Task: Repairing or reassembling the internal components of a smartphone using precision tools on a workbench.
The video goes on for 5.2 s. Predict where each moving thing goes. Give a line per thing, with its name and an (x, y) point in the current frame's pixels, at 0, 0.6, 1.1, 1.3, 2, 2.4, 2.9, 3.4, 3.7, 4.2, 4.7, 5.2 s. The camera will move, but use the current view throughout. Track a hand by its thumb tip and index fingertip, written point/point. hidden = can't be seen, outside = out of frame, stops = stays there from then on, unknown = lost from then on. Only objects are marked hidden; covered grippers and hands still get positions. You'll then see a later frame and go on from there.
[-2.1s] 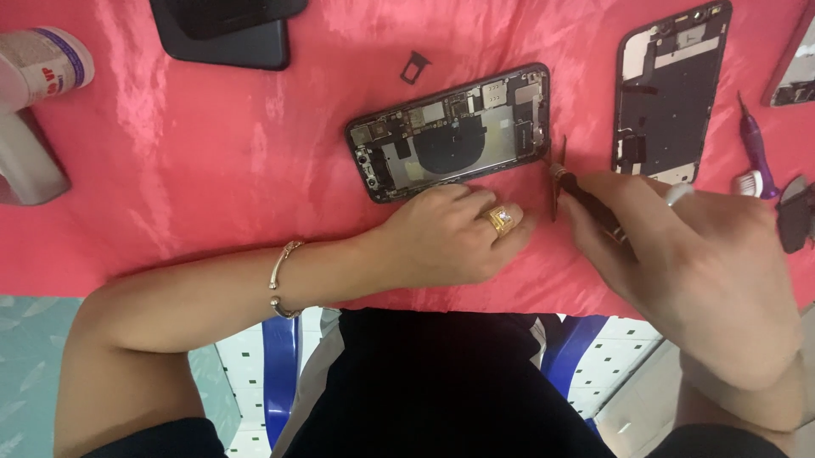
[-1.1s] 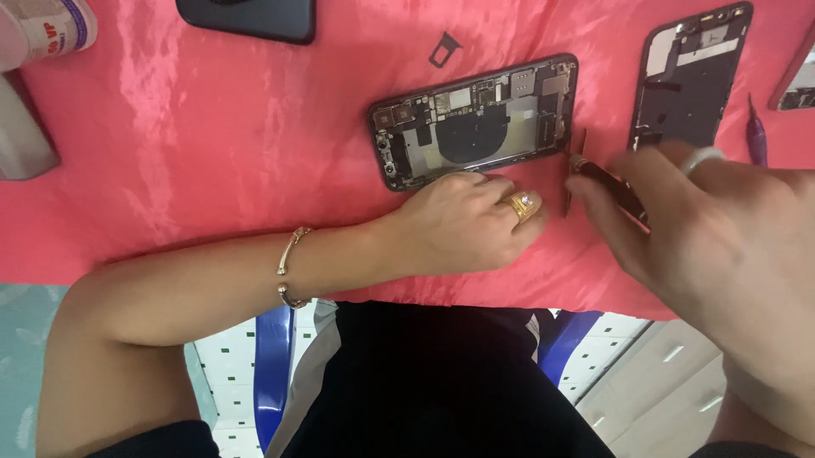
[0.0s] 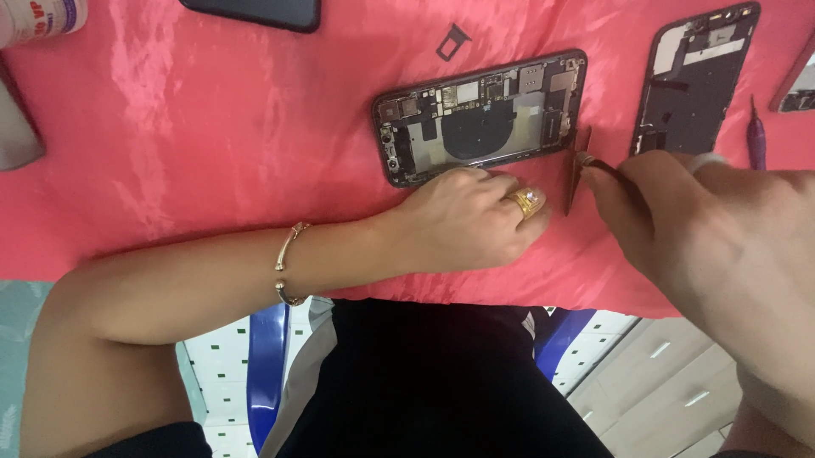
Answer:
black precision screwdriver with silver collar: (619, 183) (619, 187) (611, 187) (642, 199) (764, 226) (772, 201) (783, 185) (771, 164) (773, 177) (705, 248) (682, 257) (680, 260)
left hand: (492, 186)/(505, 217) (499, 193)/(513, 209) (504, 196)/(513, 212) (513, 204)/(528, 210) (576, 197)/(582, 201) (584, 199)/(590, 200) (583, 205)/(588, 198) (581, 204)/(588, 200) (583, 213)/(591, 206) (627, 218)/(669, 186) (632, 234)/(661, 213) (634, 231)/(655, 219)
right hand: (594, 169)/(656, 213) (596, 159)/(630, 179) (595, 164)/(653, 214) (619, 186)/(659, 205) (758, 217)/(767, 205) (752, 190)/(770, 180) (766, 171)/(776, 166) (752, 153)/(765, 142) (759, 165)/(774, 156) (693, 248)/(697, 222) (670, 260)/(672, 232) (663, 264)/(674, 236)

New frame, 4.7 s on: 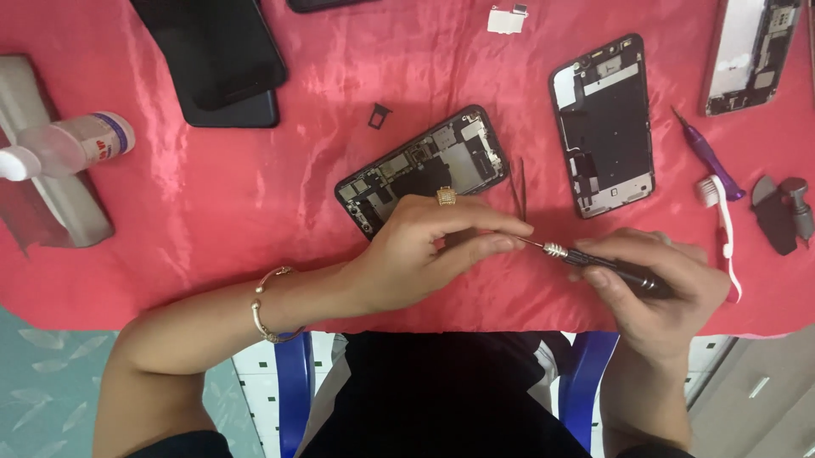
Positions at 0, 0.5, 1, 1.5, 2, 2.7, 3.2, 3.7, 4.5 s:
black precision screwdriver with silver collar: (599, 265) (598, 268) (602, 279) (600, 287) (603, 293) (600, 265) (588, 240) (599, 228) (591, 176)
left hand: (509, 246)/(529, 226) (510, 244)/(526, 232) (513, 250)/(527, 242) (515, 252)/(527, 244) (514, 259)/(522, 249) (505, 242)/(504, 234) (495, 213)/(492, 205) (485, 188)/(486, 168) (454, 126)/(468, 105)
right hand: (584, 268)/(590, 243) (580, 272)/(591, 246) (578, 272)/(588, 259) (577, 280)/(588, 267) (587, 287)/(599, 279) (572, 272)/(590, 255) (561, 250)/(576, 225) (580, 231)/(593, 215) (574, 168)/(591, 160)

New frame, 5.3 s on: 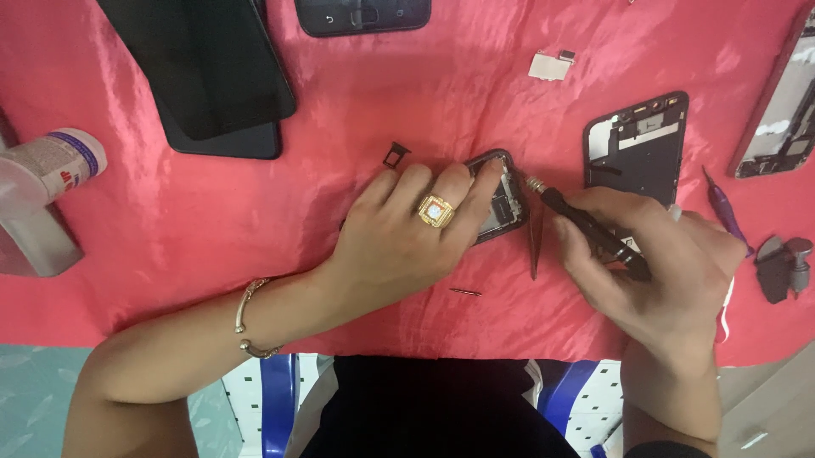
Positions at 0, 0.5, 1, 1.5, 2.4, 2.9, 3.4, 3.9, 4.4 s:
black precision screwdriver with silver collar: (582, 223) (578, 220) (557, 203) (552, 198) (545, 195) (544, 185) (537, 186) (526, 183) (524, 184)
left hand: (473, 182)/(494, 161) (473, 186)/(494, 164) (474, 201)/(484, 180) (439, 200)/(472, 179) (423, 206)/(445, 192) (418, 205)/(442, 179) (424, 201)/(448, 174) (416, 206)/(443, 176) (423, 202)/(451, 170)
right hand: (559, 209)/(577, 206) (550, 212)/(564, 193) (519, 196)/(581, 185) (524, 184)/(572, 175) (506, 183)/(585, 200) (517, 169)/(582, 191) (520, 173)/(564, 184) (522, 174)/(553, 192) (527, 178)/(531, 172)

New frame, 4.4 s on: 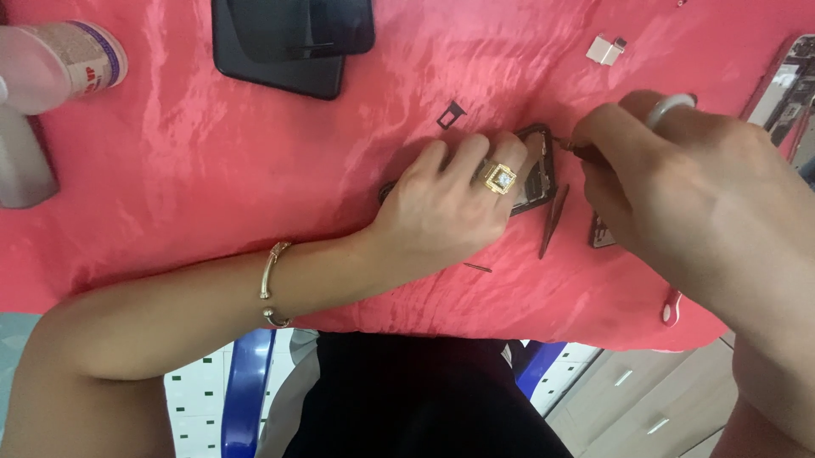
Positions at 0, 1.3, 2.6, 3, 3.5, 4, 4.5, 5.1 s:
black precision screwdriver with silver collar: (592, 155) (589, 156) (589, 163) (640, 173) (655, 195) (655, 201) (640, 211) (642, 211)
left hand: (503, 161)/(532, 133) (496, 165)/(530, 140) (496, 165)/(523, 151) (511, 159)/(543, 135) (546, 169)/(558, 139) (544, 147)/(553, 151) (575, 127)/(574, 113) (608, 139)/(602, 124)
right hand: (596, 149)/(602, 144) (588, 144)/(634, 173) (589, 161)/(638, 190) (620, 165)/(639, 170) (628, 192)/(637, 179) (638, 194)/(637, 185) (631, 204)/(635, 192) (635, 210)/(642, 194)

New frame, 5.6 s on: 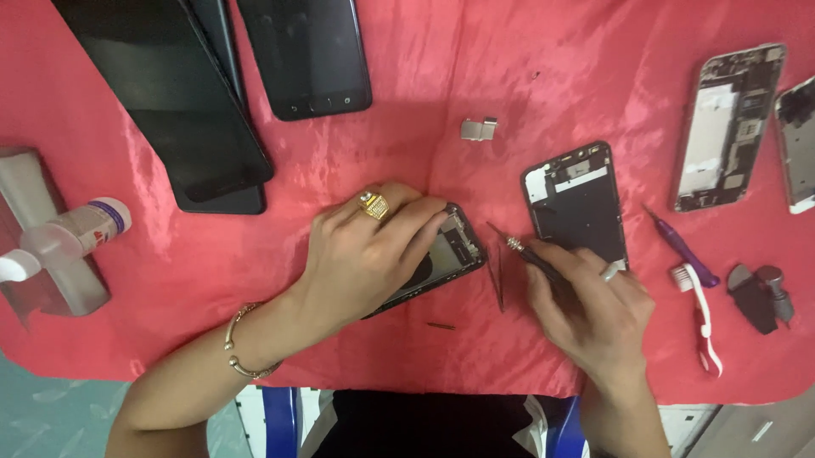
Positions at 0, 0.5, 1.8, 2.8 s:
black precision screwdriver with silver collar: (541, 265) (540, 266) (763, 311) (529, 315)
left hand: (439, 207)/(436, 207) (435, 209)/(434, 206) (221, 220)/(273, 182) (394, 279)/(405, 271)
right hand: (534, 263)/(534, 246) (534, 260)/(535, 246) (797, 307)/(790, 256) (491, 365)/(483, 354)

